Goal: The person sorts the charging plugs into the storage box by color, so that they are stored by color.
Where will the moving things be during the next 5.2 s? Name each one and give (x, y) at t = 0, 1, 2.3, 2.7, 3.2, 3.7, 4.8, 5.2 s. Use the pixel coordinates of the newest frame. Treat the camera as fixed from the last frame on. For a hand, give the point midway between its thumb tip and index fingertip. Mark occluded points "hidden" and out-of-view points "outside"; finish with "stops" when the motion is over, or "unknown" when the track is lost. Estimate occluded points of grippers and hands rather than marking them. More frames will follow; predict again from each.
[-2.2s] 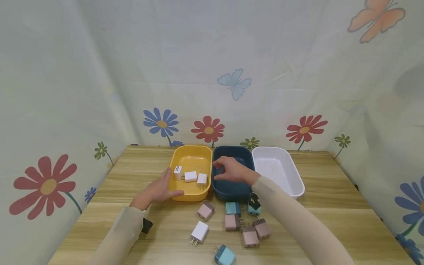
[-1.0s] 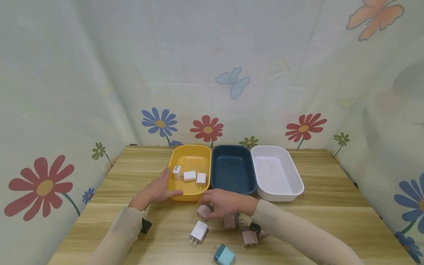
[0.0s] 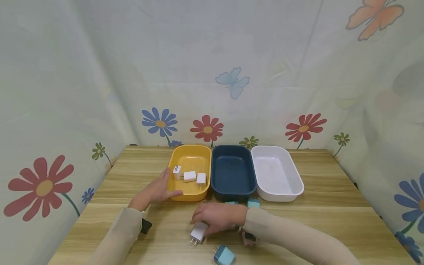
white charging plug: (199, 232) (198, 232) (209, 212) (211, 200) (210, 189) (205, 181) (199, 179) (199, 181)
right hand: (194, 227) (195, 229) (206, 209) (207, 199) (206, 187) (201, 180) (196, 178) (195, 179)

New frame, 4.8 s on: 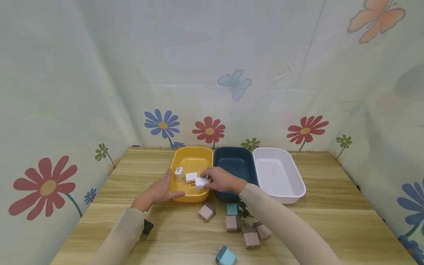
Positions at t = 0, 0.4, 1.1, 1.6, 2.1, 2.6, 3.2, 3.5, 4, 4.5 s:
white charging plug: (201, 182) (201, 183) (200, 184) (195, 190) stops
right hand: (198, 181) (197, 181) (197, 182) (199, 179) (208, 174) (219, 171) (226, 172) (229, 172) (239, 171) (245, 177)

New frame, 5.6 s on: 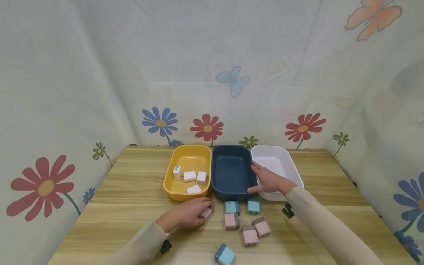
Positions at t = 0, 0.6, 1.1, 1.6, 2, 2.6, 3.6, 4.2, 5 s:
pink charging plug: (207, 212) (206, 213) (210, 209) (217, 183) (220, 177) (222, 172) (220, 166) (220, 165) (223, 169)
left hand: (206, 209) (206, 211) (210, 208) (215, 182) (219, 176) (222, 171) (219, 166) (219, 164) (215, 160)

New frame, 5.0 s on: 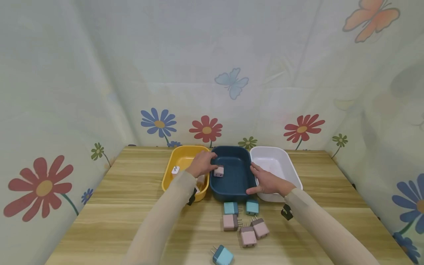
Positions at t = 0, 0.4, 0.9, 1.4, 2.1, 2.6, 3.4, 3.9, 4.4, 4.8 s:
pink charging plug: (230, 222) (230, 222) (230, 222) (230, 222) (230, 222) (230, 222) (231, 223) (227, 223) (222, 217) (219, 206)
left hand: (214, 162) (213, 162) (217, 175) (225, 192) (228, 217) (228, 219) (228, 222) (224, 221) (219, 215) (215, 205)

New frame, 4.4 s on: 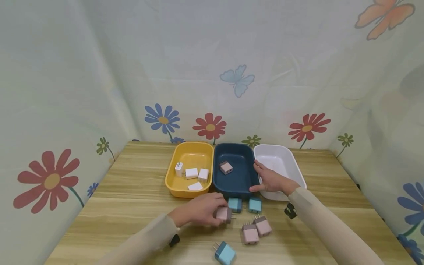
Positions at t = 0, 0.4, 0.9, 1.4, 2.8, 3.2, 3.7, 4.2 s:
pink charging plug: (224, 214) (221, 203) (222, 193) (225, 185) (225, 180) (225, 180) (225, 184) (225, 184)
left hand: (221, 212) (218, 203) (219, 193) (222, 184) (223, 179) stops

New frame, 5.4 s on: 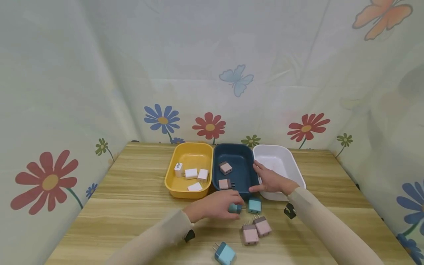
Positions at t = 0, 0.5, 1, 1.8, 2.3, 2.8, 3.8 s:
pink charging plug: (250, 234) (250, 234) (250, 235) (249, 233) (242, 229) (236, 217) (232, 191)
left hand: (237, 210) (244, 230) (246, 232) (246, 232) (240, 227) (233, 215) (230, 190)

